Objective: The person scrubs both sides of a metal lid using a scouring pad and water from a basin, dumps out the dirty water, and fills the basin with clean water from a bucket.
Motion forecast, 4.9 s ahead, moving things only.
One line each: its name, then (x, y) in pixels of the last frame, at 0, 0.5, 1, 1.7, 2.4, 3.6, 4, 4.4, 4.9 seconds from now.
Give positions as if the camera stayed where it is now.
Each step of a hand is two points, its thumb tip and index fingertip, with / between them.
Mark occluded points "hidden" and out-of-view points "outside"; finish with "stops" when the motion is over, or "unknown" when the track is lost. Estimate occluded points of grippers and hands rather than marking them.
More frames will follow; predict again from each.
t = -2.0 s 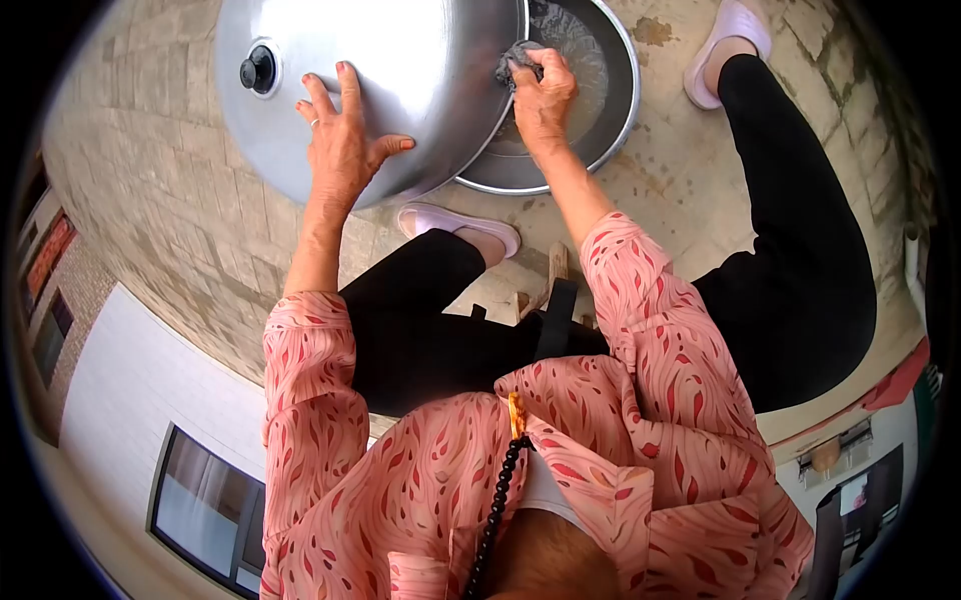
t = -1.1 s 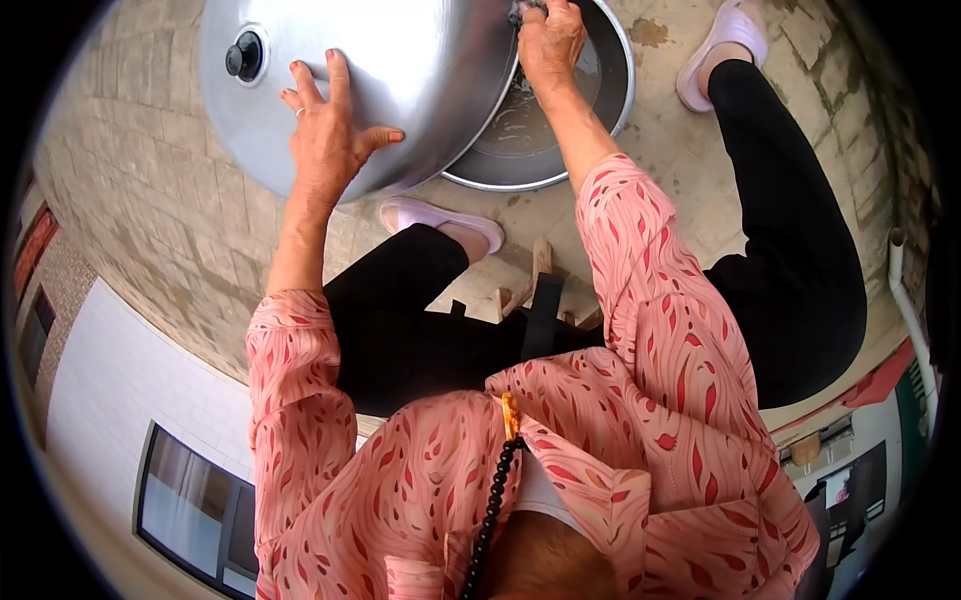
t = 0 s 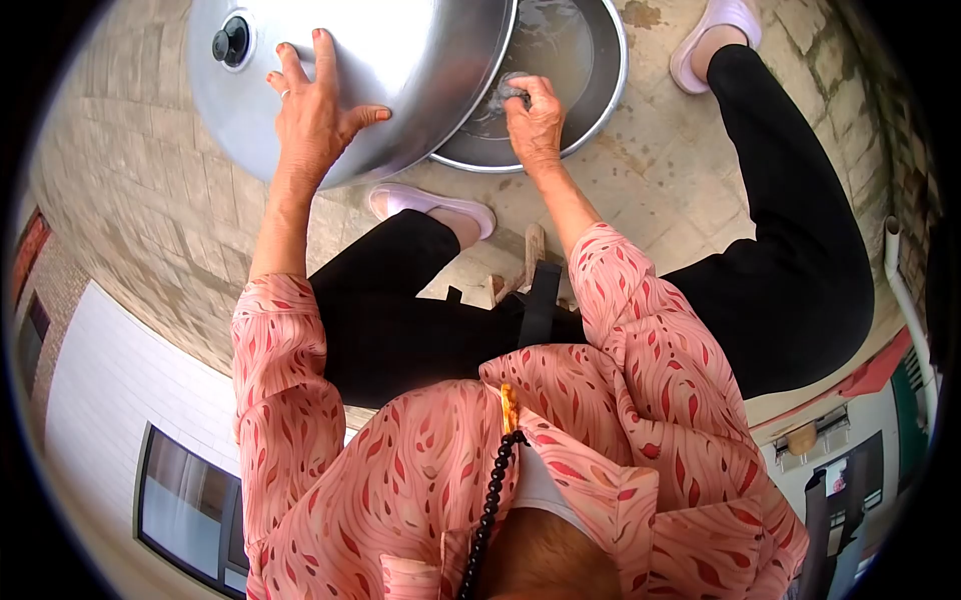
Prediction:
large domed metal lid with black knob: (348, 63) (344, 64) (345, 69) (347, 69) (338, 30) (323, 6) (324, 10) (322, 11) (300, 21)
gray scouring pad: (514, 90) (493, 41) (517, 15) (489, 91) outside outside outside outside outside
right hand: (520, 95)/(521, 80) (475, 56)/(489, 38) (505, 15)/(522, 7) (480, 96)/(489, 87) (478, 9)/outside outside outside outside outside

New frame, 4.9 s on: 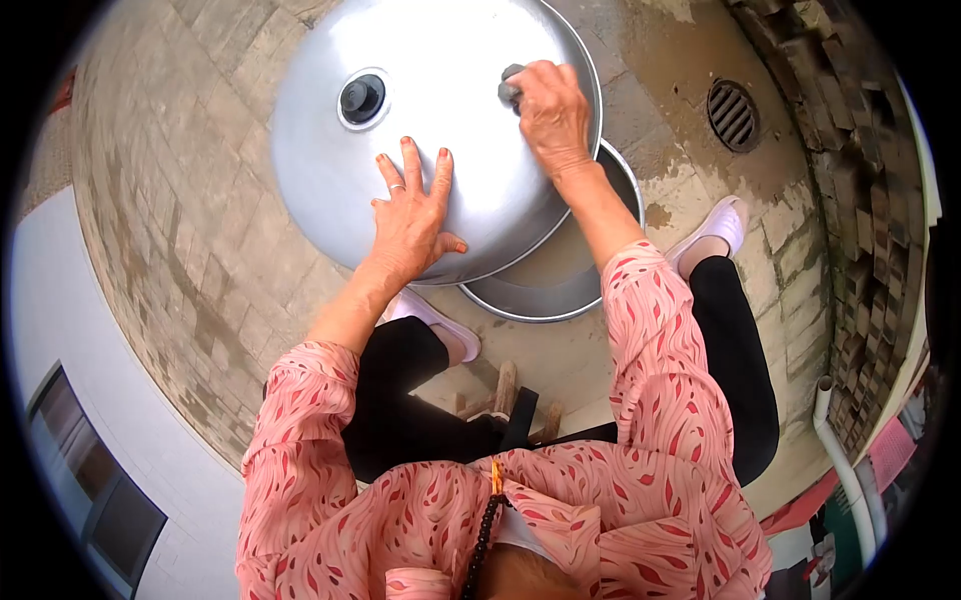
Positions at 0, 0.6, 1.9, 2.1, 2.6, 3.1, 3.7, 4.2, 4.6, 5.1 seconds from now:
large domed metal lid with black knob: (435, 132) (403, 127) (403, 144) (415, 142) (414, 150) (453, 154) (452, 149) (446, 162) (446, 158) (442, 167)
gray scouring pad: (512, 87) outside (604, 167) (608, 161) (550, 228) (593, 223) (568, 191) (564, 190) (576, 197) (581, 192)
left hand: (449, 252)/(446, 152) (451, 250)/(443, 156) (426, 202)/(407, 163) (316, 231)/(312, 239) (300, 214)/(315, 221) (406, 220)/(376, 137) (427, 246)/(403, 154) stops
right hand: (525, 86)/(515, 83) outside (601, 162)/(606, 154) (612, 148)/(604, 146) (551, 218)/(556, 211) (588, 229)/(600, 215) (549, 195)/(562, 192) (551, 187)/(565, 187) (569, 191)/(576, 189) (584, 192)/(591, 180)

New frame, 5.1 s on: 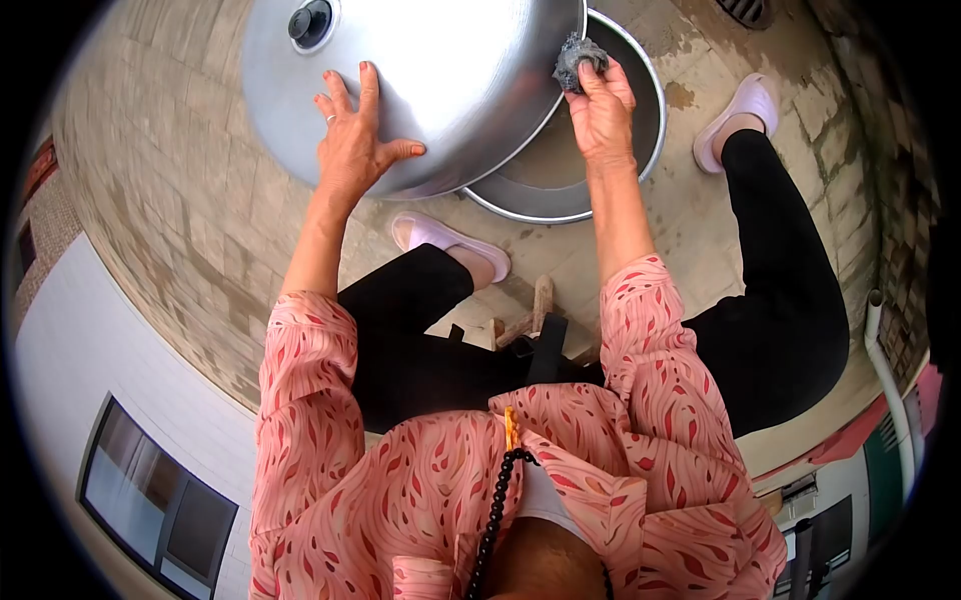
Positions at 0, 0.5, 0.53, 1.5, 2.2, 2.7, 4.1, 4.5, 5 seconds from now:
large domed metal lid with black knob: (411, 66) (413, 68) (414, 72) (411, 65) (407, 59) (406, 56) (409, 52) (410, 48) (403, 41)
gray scouring pad: (578, 61) (541, 55) (528, 53) (555, 86) (537, 18) (560, 25) outside outside outside
right hand: (581, 61)/(587, 48) (519, 59)/(545, 58) (514, 59)/(543, 57) (536, 89)/(557, 91) (525, 23)/(550, 20) (547, 26)/(567, 27) outside outside outside

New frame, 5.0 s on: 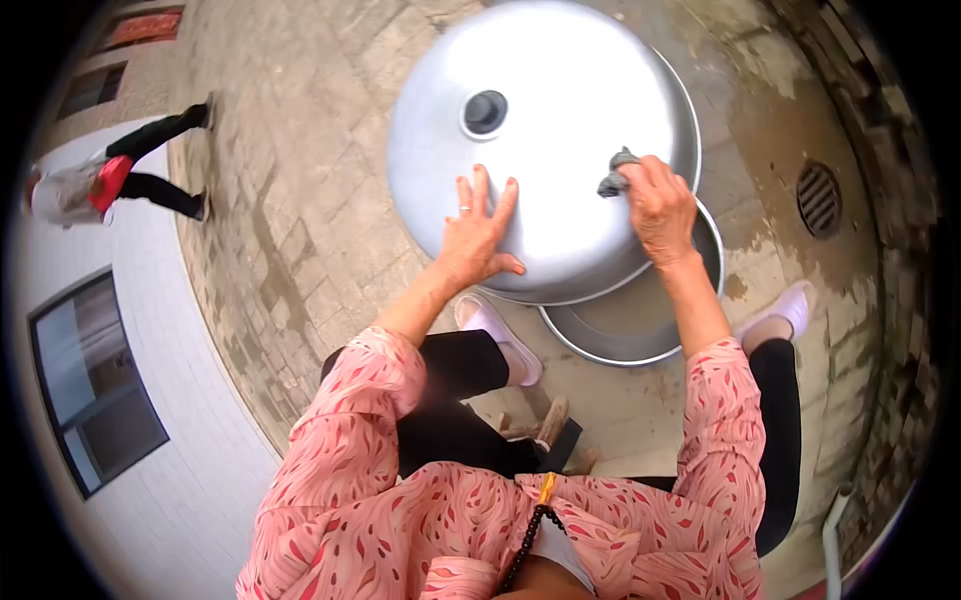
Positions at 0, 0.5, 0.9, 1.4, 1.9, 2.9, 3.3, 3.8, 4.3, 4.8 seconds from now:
gray scouring pad: (617, 172) (615, 136) (626, 258) (637, 338) (634, 365) (662, 368) (649, 357) (661, 357) (663, 359) (644, 395)
left hand: (514, 274)/(512, 181) (514, 279)/(509, 184) (533, 272)/(520, 202) outside outside (313, 314)/(298, 302) (339, 313)/(329, 305) (337, 316)/(333, 313) (331, 323)/(329, 315) (326, 330)/(323, 321)
right hand: (634, 179)/(629, 175) (624, 144)/(621, 135) (629, 266)/(638, 256) (628, 345)/(645, 331) (628, 373)/(642, 362) (662, 368)/(669, 358) (654, 366)/(658, 356) (666, 362)/(663, 352) (669, 366)/(671, 349) (649, 408)/(652, 389)

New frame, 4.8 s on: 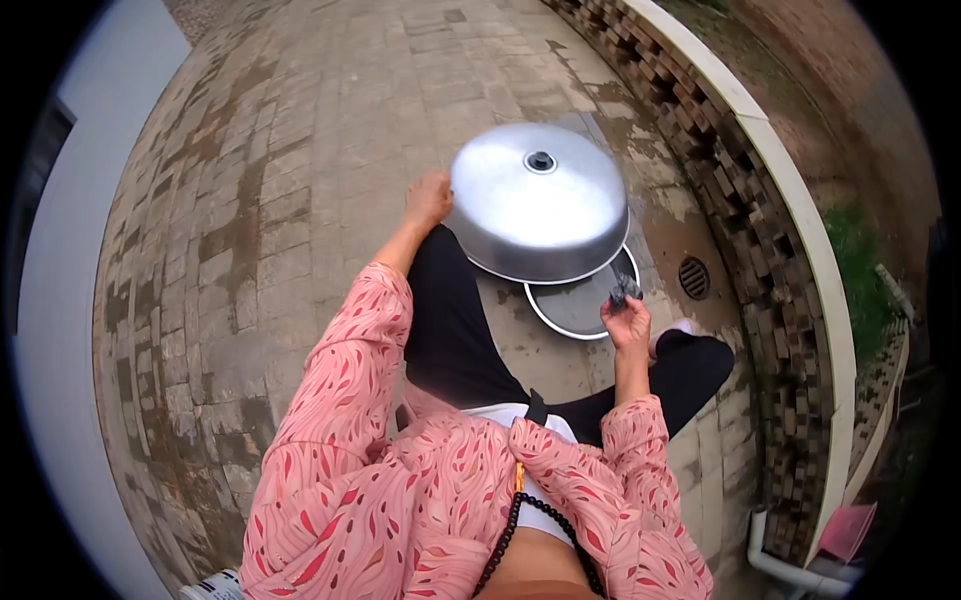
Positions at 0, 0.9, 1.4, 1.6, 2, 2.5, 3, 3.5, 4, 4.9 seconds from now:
gray scouring pad: (623, 292) (617, 278) (597, 297) (619, 221) (603, 197) (626, 190) (590, 180) (616, 173) (578, 163) (618, 207)
left hand: (448, 190)/(444, 186) (542, 215)/(547, 200) (559, 198)/(575, 164) (567, 210)/(570, 177) (567, 210)/(569, 178) unknown
right hand: (627, 299)/(626, 290) (620, 273)/(619, 271) (595, 295)/(599, 295) (617, 225)/(622, 220) (609, 202)/(607, 195) (631, 193)/(631, 188) (600, 181)/(597, 179) (622, 175)/(620, 173) (586, 165)/(583, 164) (623, 210)/(619, 201)

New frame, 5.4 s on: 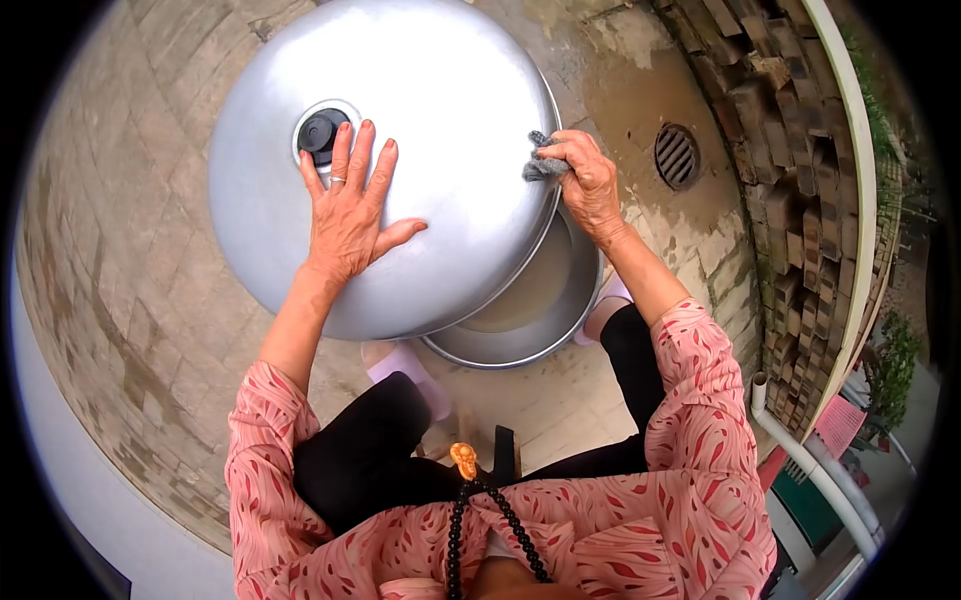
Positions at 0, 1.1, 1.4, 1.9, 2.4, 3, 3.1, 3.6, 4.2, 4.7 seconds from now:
large domed metal lid with black knob: hidden (361, 173) (358, 176) (349, 185) (352, 187) (395, 181) (401, 181) (420, 188) (440, 187) (432, 191)
gray scouring pad: (544, 159) (383, 137) (380, 90) (417, 53) (424, 105) (542, 254) (549, 242) (547, 204) (561, 200) (539, 248)
right hand: (559, 164)/(544, 149) (397, 131)/(384, 129) (391, 84)/(392, 78) (430, 52)/(435, 51) (443, 106)/(444, 110) (534, 259)/(541, 251) (538, 238)/(542, 233) (542, 201)/(556, 199) (564, 190)/(563, 183) (540, 241)/(537, 238)

